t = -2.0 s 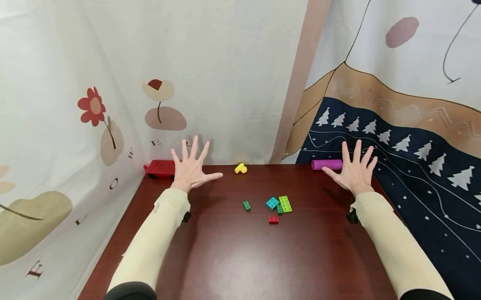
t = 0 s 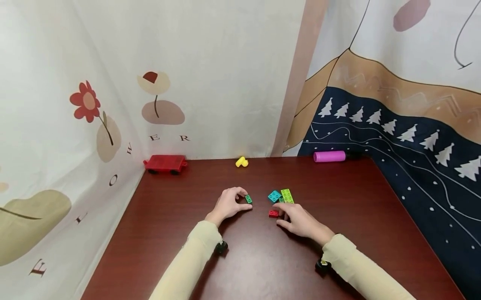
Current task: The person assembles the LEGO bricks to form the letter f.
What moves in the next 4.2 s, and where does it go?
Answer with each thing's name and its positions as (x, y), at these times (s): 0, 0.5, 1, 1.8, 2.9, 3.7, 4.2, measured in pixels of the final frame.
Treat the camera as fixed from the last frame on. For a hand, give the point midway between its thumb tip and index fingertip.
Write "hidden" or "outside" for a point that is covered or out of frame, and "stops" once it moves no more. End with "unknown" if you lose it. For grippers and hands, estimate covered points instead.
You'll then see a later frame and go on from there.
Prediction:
small red LEGO brick: (274, 213) (268, 213) (267, 205) (255, 195) stops
right hand: (267, 216) (259, 215) (258, 207) (247, 195) stops

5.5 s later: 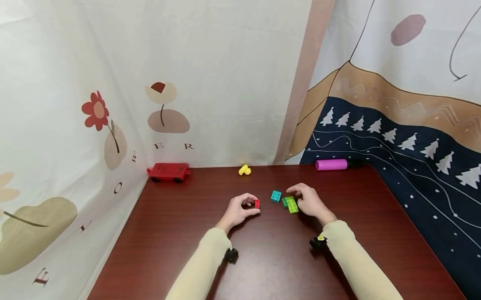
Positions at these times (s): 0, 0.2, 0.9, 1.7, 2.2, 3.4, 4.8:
long lime-green LEGO plate: (292, 204) (292, 204) (292, 201) (294, 193) (277, 193) (260, 202) (261, 202)
right hand: (286, 196) (286, 202) (286, 203) (285, 193) (268, 194) (252, 203) (251, 203)

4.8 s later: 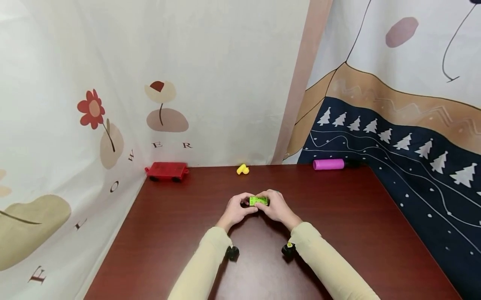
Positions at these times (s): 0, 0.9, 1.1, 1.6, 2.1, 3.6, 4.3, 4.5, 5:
small green LEGO brick: (281, 202) (281, 202) (281, 202) (281, 202) (281, 200) (264, 191) (257, 196) stops
right hand: (249, 202) (265, 187) (271, 187) (275, 202) (272, 202) (256, 192) (248, 197) stops

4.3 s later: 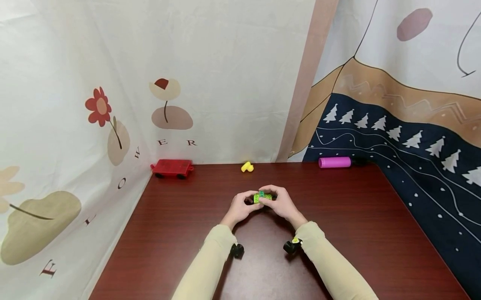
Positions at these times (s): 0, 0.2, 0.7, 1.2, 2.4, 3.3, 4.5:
right hand: (252, 195) (251, 195) (252, 195) (251, 195) (251, 196) (276, 187) (270, 195)

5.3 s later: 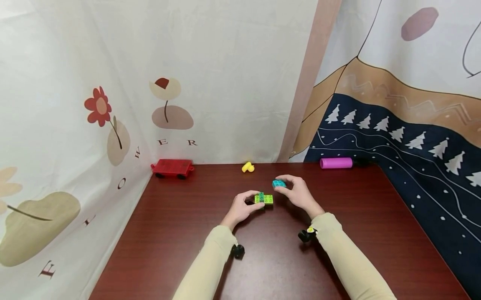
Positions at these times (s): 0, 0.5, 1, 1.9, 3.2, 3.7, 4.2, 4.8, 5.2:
teal square LEGO brick: (279, 184) (271, 188) (265, 192) stops
right hand: (269, 184) (260, 188) (256, 192) (253, 193) (253, 194) (252, 194) (255, 194) (261, 187) (260, 188)

